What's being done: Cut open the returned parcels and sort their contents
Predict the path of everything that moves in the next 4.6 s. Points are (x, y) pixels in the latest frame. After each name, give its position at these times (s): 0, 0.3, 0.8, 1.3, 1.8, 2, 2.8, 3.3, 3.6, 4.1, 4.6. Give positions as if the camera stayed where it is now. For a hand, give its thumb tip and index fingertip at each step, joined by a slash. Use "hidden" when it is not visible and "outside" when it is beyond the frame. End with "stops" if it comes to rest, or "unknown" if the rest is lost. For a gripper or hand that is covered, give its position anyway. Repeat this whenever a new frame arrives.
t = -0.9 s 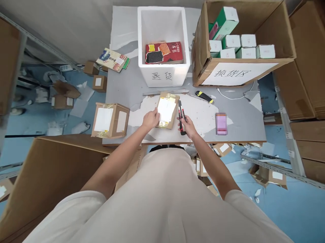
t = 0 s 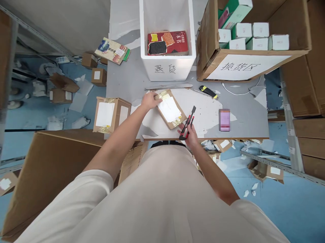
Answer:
small cardboard parcel with white label: (170, 109) (168, 110) (170, 111) (168, 110) (168, 112) (169, 111) (169, 111) (170, 111) (168, 111) (169, 116) (170, 113)
red and black utility knife: (187, 124) (193, 105) (197, 114) (199, 111) (199, 115) (199, 124) (192, 129) stops
left hand: (161, 101)/(158, 98) (159, 116)/(145, 105) (169, 124)/(162, 102) (168, 123)/(163, 101) (168, 123)/(164, 102) (168, 122)/(164, 101) (166, 130)/(168, 119) (165, 132)/(167, 120) (160, 126)/(162, 108) (152, 122)/(152, 107) (156, 114)/(158, 98)
right hand: (188, 124)/(187, 123) (193, 106)/(192, 106) (195, 117)/(195, 109) (198, 115)/(195, 107) (198, 122)/(193, 114) (199, 128)/(194, 121) (186, 113)/(190, 100) (179, 96)/(183, 94) (174, 118)/(171, 110) (174, 130)/(174, 127) (183, 120)/(182, 114)

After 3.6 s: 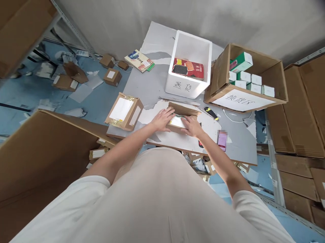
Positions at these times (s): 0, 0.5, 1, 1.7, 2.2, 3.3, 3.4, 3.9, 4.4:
small cardboard parcel with white label: (180, 119) (180, 124) (182, 122) (183, 123) (182, 122) (183, 106) (184, 102) stops
green and white product box: (179, 118) (179, 118) (179, 118) (179, 118) (179, 119) (200, 107) (200, 117) (184, 129) (186, 130)
left hand: (170, 131)/(176, 116) (164, 126)/(167, 113) (170, 120)/(175, 107) (168, 133)/(171, 109) (170, 132)/(167, 108) (175, 119)/(167, 98) (175, 115)/(167, 95) (181, 141)/(179, 121) (183, 139)/(183, 124)
right hand: (183, 128)/(182, 120) (182, 138)/(181, 135) (191, 130)/(191, 125) (197, 136)/(199, 129) (188, 124)/(188, 121) (206, 118)/(208, 108) (205, 129)/(206, 119) (184, 136)/(184, 129) (187, 136)/(182, 126)

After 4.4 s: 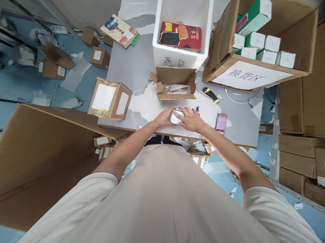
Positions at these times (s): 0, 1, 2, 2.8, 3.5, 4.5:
green and white product box: (176, 117) (178, 118) (178, 118) (177, 119) (185, 137) (185, 137)
cream thermos bottle: hidden hidden (178, 116) (181, 117) (197, 80) (199, 79)
left hand: (175, 126)/(175, 110) (172, 125)/(173, 108) (178, 125)/(173, 110) (181, 126)/(179, 114) (185, 114)/(173, 90) (186, 110)/(175, 97)
right hand: (178, 123)/(173, 113) (185, 131)/(181, 131) (182, 123)/(184, 116) (182, 120)/(182, 114) (229, 50)/(237, 35) (231, 43)/(227, 36)

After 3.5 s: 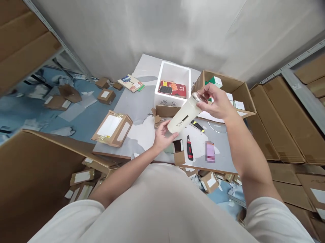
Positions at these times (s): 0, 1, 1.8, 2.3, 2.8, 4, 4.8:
green and white product box: (177, 148) (177, 148) (177, 148) (177, 151) (176, 158) (177, 148) (175, 145)
cream thermos bottle: (185, 115) (186, 114) (186, 117) (194, 125) (188, 147) (179, 145) hidden
left hand: (179, 137)/(170, 121) (179, 133)/(171, 125) (172, 132)/(174, 129) (180, 153)/(175, 136) (176, 154)/(176, 145) (174, 146)/(176, 140) (177, 152)/(178, 142)
right hand: (197, 103)/(200, 97) (198, 99)/(197, 95) (202, 101)/(194, 93) (207, 114)/(205, 109) (199, 144)/(203, 138) (186, 152)/(185, 143) (178, 149)/(177, 140)

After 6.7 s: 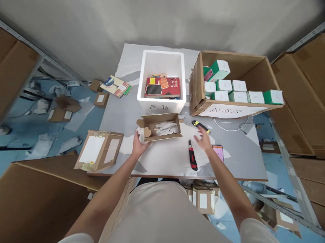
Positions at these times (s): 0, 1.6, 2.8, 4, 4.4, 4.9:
small cardboard parcel with white label: (161, 128) outside hidden hidden hidden hidden
cardboard parcel with yellow tape: (99, 151) hidden (97, 151) (162, 153) stops
left hand: (151, 142)/(138, 130) (223, 235)/(227, 217) (92, 165)/(91, 166) (151, 165)/(145, 149) (149, 164)/(149, 156) (147, 155)/(149, 153)
right hand: (195, 136)/(198, 126) outside (111, 146)/(119, 130) (172, 169)/(178, 160) (173, 164)/(177, 155) (176, 157)/(177, 154)

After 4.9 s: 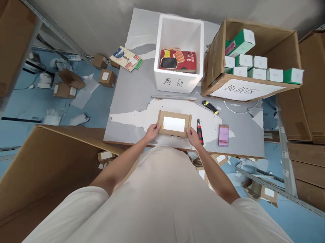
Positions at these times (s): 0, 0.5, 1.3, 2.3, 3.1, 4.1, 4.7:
red and black utility knife: (200, 132) (200, 132) (200, 132) (200, 132) (200, 132) (199, 129) (170, 125)
left hand: (160, 126)/(161, 126) (158, 136)/(158, 127) (156, 123)/(158, 127) (161, 124)/(160, 129) (163, 136)/(161, 130) (165, 129)/(157, 121) (167, 136)/(172, 132)
right hand: (187, 129)/(186, 129) (186, 140)/(188, 130) (193, 126)/(188, 130) (188, 125)/(186, 131) (184, 140)/(188, 128) (195, 134)/(200, 130) (180, 131)/(171, 124)

